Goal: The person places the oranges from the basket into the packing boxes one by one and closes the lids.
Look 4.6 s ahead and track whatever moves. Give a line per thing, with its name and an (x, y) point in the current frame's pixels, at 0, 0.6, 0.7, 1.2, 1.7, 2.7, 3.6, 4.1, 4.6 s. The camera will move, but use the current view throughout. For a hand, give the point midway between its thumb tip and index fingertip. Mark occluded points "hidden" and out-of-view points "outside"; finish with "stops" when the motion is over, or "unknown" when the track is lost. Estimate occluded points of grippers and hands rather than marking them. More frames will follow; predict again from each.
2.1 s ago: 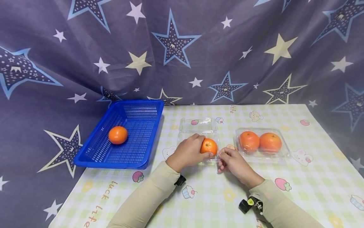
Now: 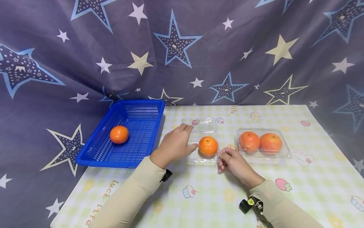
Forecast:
left hand: (191, 136) (175, 125) (172, 123) (160, 118) (148, 115) unknown

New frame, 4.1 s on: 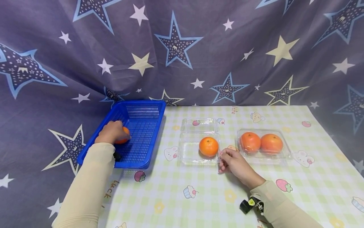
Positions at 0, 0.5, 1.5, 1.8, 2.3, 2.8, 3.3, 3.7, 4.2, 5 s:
orange: (122, 135) (122, 138) (124, 138) (126, 133) (131, 123) (139, 119) (148, 120) (160, 123) (175, 129) (189, 141)
left hand: (123, 132) (122, 134) (126, 137) (128, 131) (132, 123) (140, 119) (149, 120) (161, 123) (175, 130) (187, 142)

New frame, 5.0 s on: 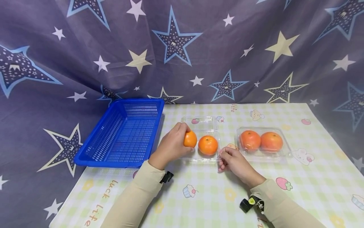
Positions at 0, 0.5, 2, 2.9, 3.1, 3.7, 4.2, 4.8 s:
left hand: (187, 141) (189, 143) (190, 138) (177, 131) stops
right hand: (214, 155) (214, 155) (214, 154) (214, 134) stops

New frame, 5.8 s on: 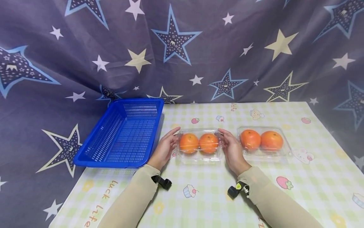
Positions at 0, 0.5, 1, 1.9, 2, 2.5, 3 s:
left hand: (174, 133) (171, 141) (172, 151) (174, 158) (175, 159) (177, 158) (179, 153)
right hand: (217, 132) (217, 139) (217, 149) (215, 160) (215, 160) (215, 158) (214, 152)

